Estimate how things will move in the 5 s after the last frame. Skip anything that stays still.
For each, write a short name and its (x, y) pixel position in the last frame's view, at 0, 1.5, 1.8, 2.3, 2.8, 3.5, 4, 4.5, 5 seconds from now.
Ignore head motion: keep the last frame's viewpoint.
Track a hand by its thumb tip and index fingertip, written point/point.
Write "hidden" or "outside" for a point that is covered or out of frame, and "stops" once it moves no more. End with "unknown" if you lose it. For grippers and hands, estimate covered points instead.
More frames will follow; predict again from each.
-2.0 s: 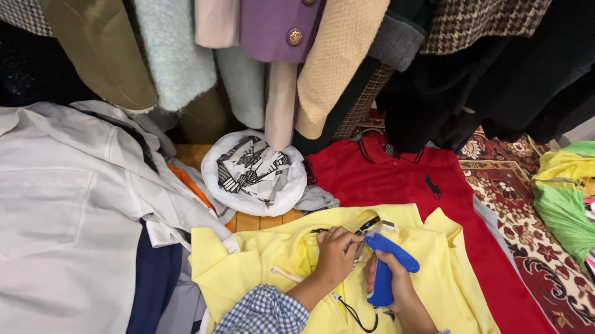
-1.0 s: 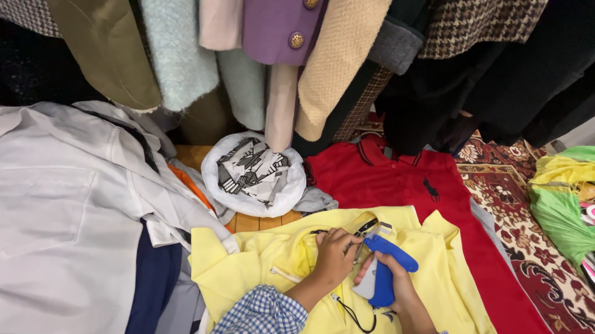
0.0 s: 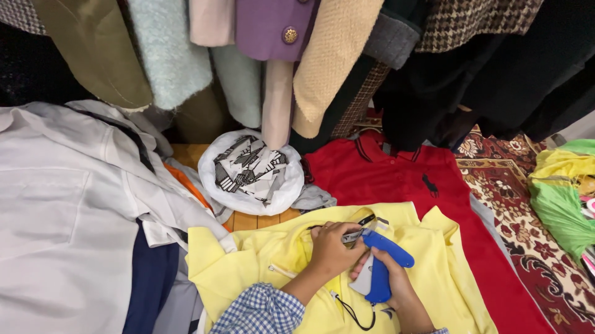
blue tagging gun: (380, 260) (398, 259) (400, 258) (423, 258) (373, 195) (252, 157) (259, 159) stops
black-and-white striped hang tag: (352, 237) (337, 227) (346, 232) (339, 247) stops
left hand: (360, 241)/(361, 229) (346, 225)/(347, 220) (364, 231)/(360, 212) (395, 264)/(399, 251) (351, 213)/(355, 215) (250, 171)/(252, 179) (260, 176)/(257, 177) (261, 183)/(259, 183) (253, 179)/(220, 178)
right hand: (374, 248)/(361, 263) (391, 245)/(379, 258) (398, 248)/(380, 256) (427, 251)/(407, 240) (392, 251)/(384, 226) (387, 251)/(377, 231) (385, 252)/(373, 233) stops

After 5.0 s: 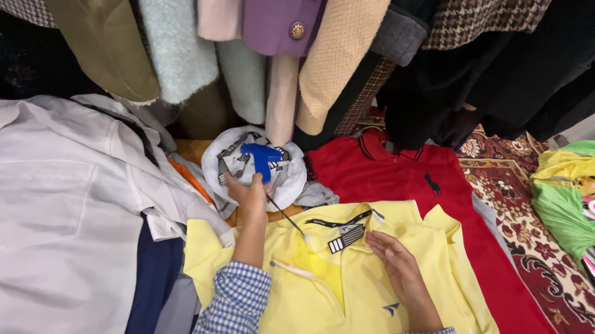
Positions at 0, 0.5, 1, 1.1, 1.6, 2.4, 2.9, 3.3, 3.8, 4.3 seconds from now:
yellow zip-neck shirt: (338, 301) (338, 301) (338, 301) (338, 301) (338, 303) (339, 306) (341, 309) (342, 309) (343, 307) (342, 314)
left hand: (256, 175)/(223, 175) (240, 160)/(217, 141) (259, 180)/(243, 166) (262, 178)/(245, 163) (304, 225)/(305, 211) (296, 213)/(304, 206) (296, 213)/(307, 206) (297, 207)/(295, 195) (304, 199)/(305, 187) (366, 283)/(360, 283)
right hand: (386, 251)/(373, 234) (384, 252)/(371, 234) (381, 251)/(369, 234) (381, 251)/(369, 234) (365, 248)/(370, 244) (405, 245)/(411, 242) (400, 240)/(410, 260) (414, 248)/(416, 220) (372, 250)/(381, 230) (360, 263)/(363, 260)

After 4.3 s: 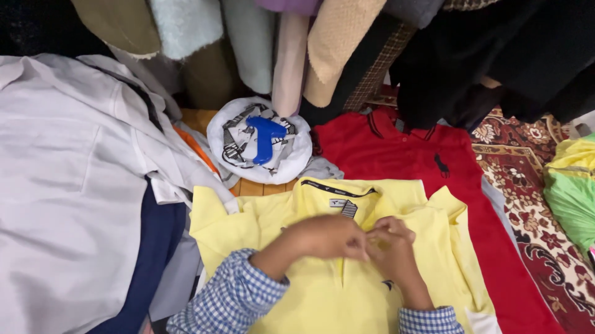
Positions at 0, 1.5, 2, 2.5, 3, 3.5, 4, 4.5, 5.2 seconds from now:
yellow zip-neck shirt: (340, 288) (333, 292) (335, 293) (337, 289) (338, 264) (339, 263) (337, 265) (337, 266) (336, 279)
left hand: (366, 259)/(359, 259) (272, 229)/(285, 213) (284, 231)/(296, 224) (329, 202)/(331, 195) (333, 200)/(336, 195) (332, 202)/(333, 199) (331, 203)/(333, 200) (333, 200)/(335, 199) (329, 198)/(329, 196)
right hand: (361, 242)/(364, 239) (385, 245)/(379, 229) (383, 238)/(379, 229) (374, 210)/(375, 201) (345, 205)/(349, 200) (344, 207)/(341, 204) (344, 203)/(338, 201) (343, 203)/(339, 204) (339, 237)/(336, 238)

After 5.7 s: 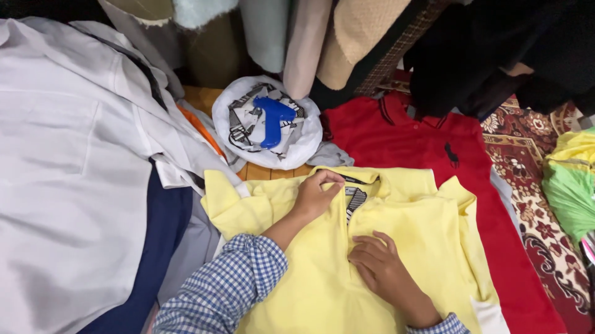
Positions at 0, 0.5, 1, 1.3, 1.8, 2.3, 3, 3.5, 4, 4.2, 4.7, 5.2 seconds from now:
yellow zip-neck shirt: (346, 283) (349, 290) (348, 296) (350, 296) (346, 293) (346, 279) stops
left hand: (341, 183)/(341, 183) (343, 186)/(343, 187) (380, 280)/(378, 276) (345, 304)/(347, 299) (298, 221)/(315, 212) (336, 197)/(346, 182) (324, 201)/(337, 183) (323, 212)/(326, 205) (314, 176)/(312, 177) (322, 208)/(320, 169) (327, 227)/(323, 166) (305, 192)/(299, 182)
right hand: (353, 260)/(350, 261) (356, 280)/(351, 279) (349, 280)/(352, 266) (346, 284)/(346, 281) (383, 233)/(388, 203) (356, 194)/(352, 182) (363, 205)/(361, 187) (364, 207)/(366, 206) (376, 194)/(378, 201) (371, 201)/(380, 182) (353, 227)/(376, 177) (385, 197)/(401, 189)

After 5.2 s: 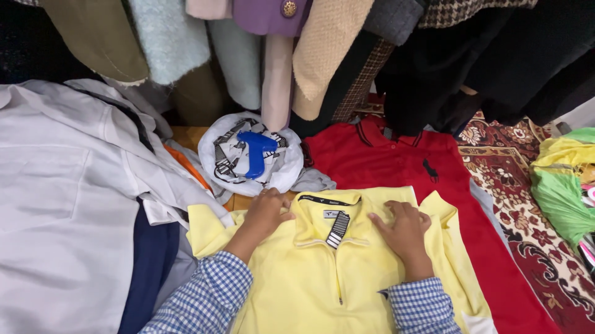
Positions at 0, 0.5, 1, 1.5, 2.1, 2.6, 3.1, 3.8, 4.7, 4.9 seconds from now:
yellow zip-neck shirt: (339, 297) (338, 298) (338, 295) (338, 296) (418, 333) (422, 296) (399, 259) (385, 223) (377, 209) (376, 208)
black-and-white striped hang tag: (337, 230) (337, 230) (337, 230) (337, 230) (445, 297) (457, 236) (416, 195) (395, 168) (390, 140) (390, 140)
left hand: (293, 217)/(287, 208) (296, 219)/(287, 215) (298, 214)/(294, 206) (298, 208)/(296, 200) (386, 263)/(374, 258) (386, 199)/(377, 198) (350, 160)/(359, 164) (345, 142)/(344, 147) (344, 133)/(345, 120) (348, 129)/(348, 116)
right hand: (369, 216)/(385, 206) (365, 223)/(377, 216) (369, 210)/(371, 208) (377, 211)/(383, 206) (518, 272)/(505, 282) (532, 209)/(533, 213) (470, 173)/(473, 170) (444, 147)/(447, 150) (412, 147)/(427, 124) (411, 147)/(428, 118)

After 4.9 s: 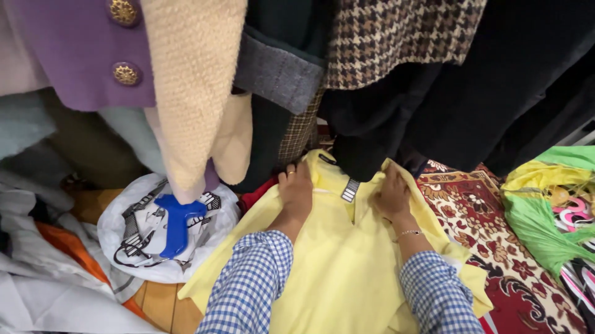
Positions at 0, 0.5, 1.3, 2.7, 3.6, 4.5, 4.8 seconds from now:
yellow zip-neck shirt: (341, 271) (344, 263) (341, 271) (342, 324) outside outside outside
left hand: (304, 179)/(303, 164) (283, 189)/(280, 179) (267, 195)/(264, 193) outside outside outside outside
right hand: (376, 194)/(391, 161) (431, 209)/(428, 202) (427, 207)/(441, 180) (549, 298)/(534, 312) outside outside outside

